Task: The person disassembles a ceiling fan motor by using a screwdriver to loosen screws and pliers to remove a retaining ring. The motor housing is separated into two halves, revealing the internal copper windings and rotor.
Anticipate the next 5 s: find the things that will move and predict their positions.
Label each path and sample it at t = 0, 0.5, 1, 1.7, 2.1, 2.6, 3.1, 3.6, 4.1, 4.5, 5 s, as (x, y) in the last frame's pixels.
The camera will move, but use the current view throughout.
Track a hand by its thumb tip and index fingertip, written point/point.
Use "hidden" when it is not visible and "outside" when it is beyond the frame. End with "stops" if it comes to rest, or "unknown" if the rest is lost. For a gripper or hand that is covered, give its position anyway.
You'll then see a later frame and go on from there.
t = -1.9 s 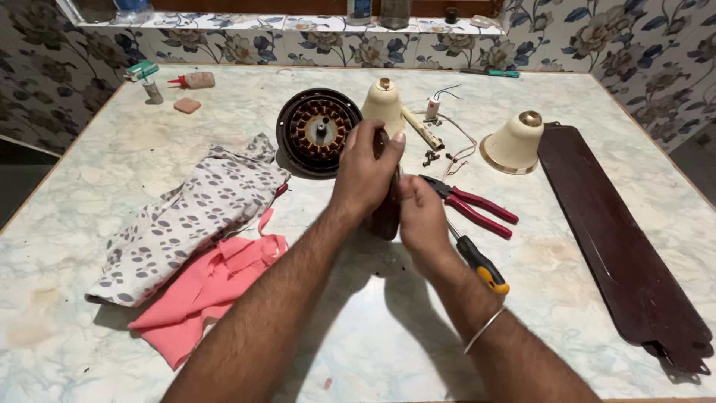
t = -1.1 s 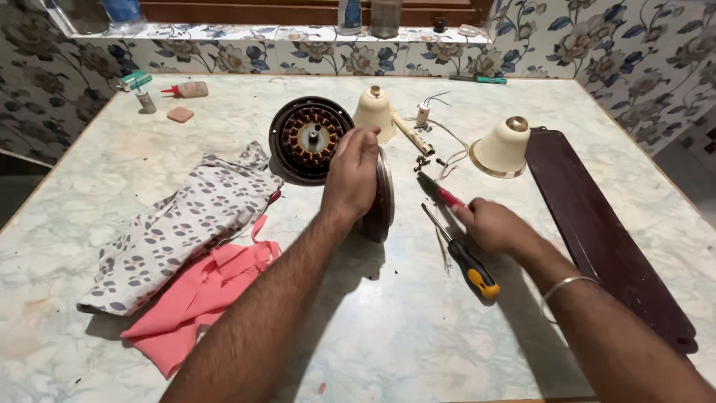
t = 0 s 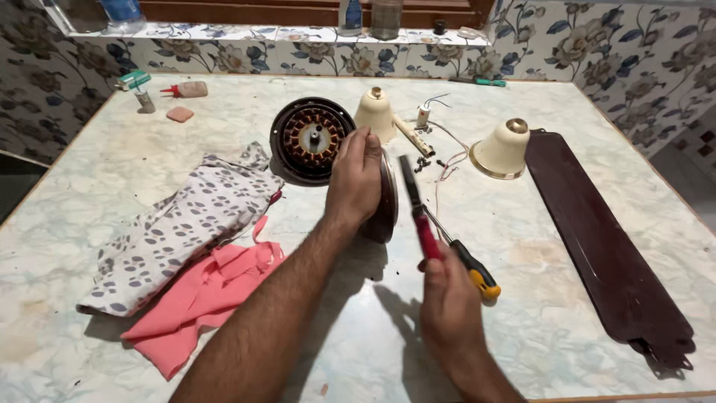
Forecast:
dark round motor housing cover: (383, 195) (384, 197) (382, 201) (387, 219) (388, 217) (384, 213) (379, 210) (376, 205) (399, 208) (400, 203) (408, 210)
red-handled pliers: (423, 226) (417, 231) (441, 231) (431, 253) (424, 261) (429, 275) (436, 264) (429, 268) (428, 274) (437, 246) (452, 259)
left hand: (372, 136)/(367, 127) (371, 137)/(365, 129) (378, 156)/(369, 135) (399, 230)/(372, 169) (399, 226)/(373, 168) (393, 214)/(369, 163) (378, 202)/(361, 158) (375, 171)/(391, 154) (424, 175)/(441, 168) (426, 162)/(442, 161) (454, 171)/(451, 178)
right hand: (438, 264)/(432, 248) (429, 256)/(423, 255) (457, 265)/(441, 268) (452, 292)/(430, 300) (441, 294)/(430, 296) (441, 312)/(436, 290) (447, 297)/(436, 290) (454, 300)/(429, 296) (458, 317)/(446, 324) (457, 285)/(441, 284) (468, 321)/(436, 279)

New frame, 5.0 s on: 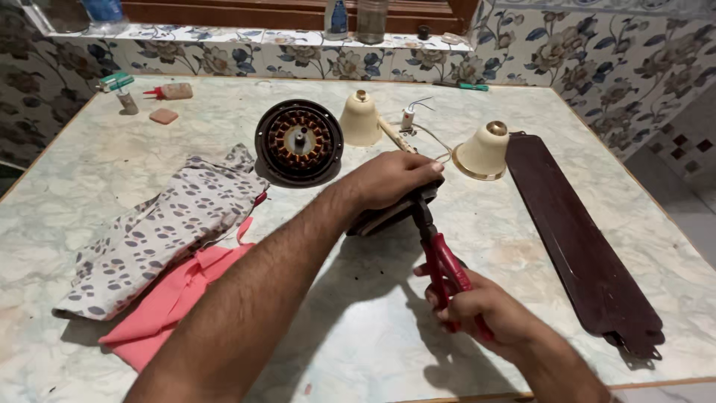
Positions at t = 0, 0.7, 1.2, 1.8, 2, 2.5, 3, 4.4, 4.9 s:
dark round motor housing cover: (395, 208) (394, 212) (407, 208) (401, 205) (397, 205) (399, 205) (400, 204) (371, 197) (379, 197)
red-handled pliers: (437, 254) (434, 260) (437, 260) (428, 259) (426, 256) (430, 254) (427, 254) (393, 239) (394, 242)
left hand: (438, 170)/(436, 176) (439, 176)/(433, 177) (456, 190)/(424, 188) (438, 178)/(413, 172) (436, 177)/(412, 171) (438, 179)/(414, 169) (436, 174)/(408, 162) (411, 155)/(377, 151) (417, 155)/(382, 154)
right hand: (454, 315)/(423, 275) (444, 320)/(421, 284) (454, 322)/(424, 280) (431, 309)/(418, 279) (429, 310)/(415, 276) (440, 306)/(417, 271) (426, 303)/(419, 275) (393, 288)/(377, 255) (389, 294)/(379, 257)

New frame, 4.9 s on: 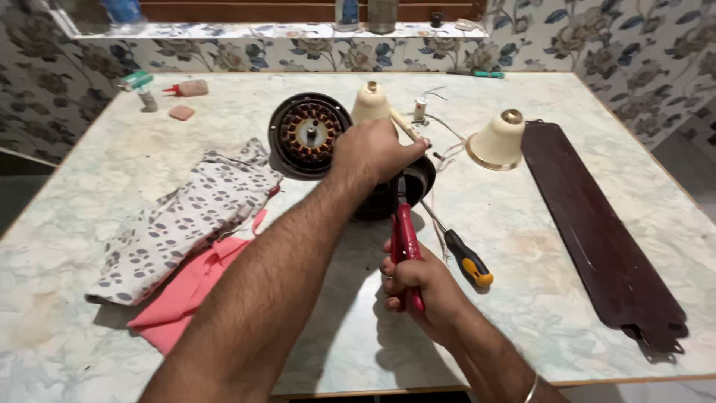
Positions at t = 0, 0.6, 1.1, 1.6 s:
dark round motor housing cover: (389, 187) (377, 194) (380, 196) (371, 187)
red-handled pliers: (404, 233) (413, 251) (404, 244) (407, 217)
left hand: (427, 144)/(392, 144) (394, 131)/(365, 138) (390, 125)/(368, 152) (400, 126)/(368, 151)
right hand: (399, 284)/(389, 247) (400, 313)/(402, 275) (406, 263)/(394, 250) (417, 235)/(400, 221)

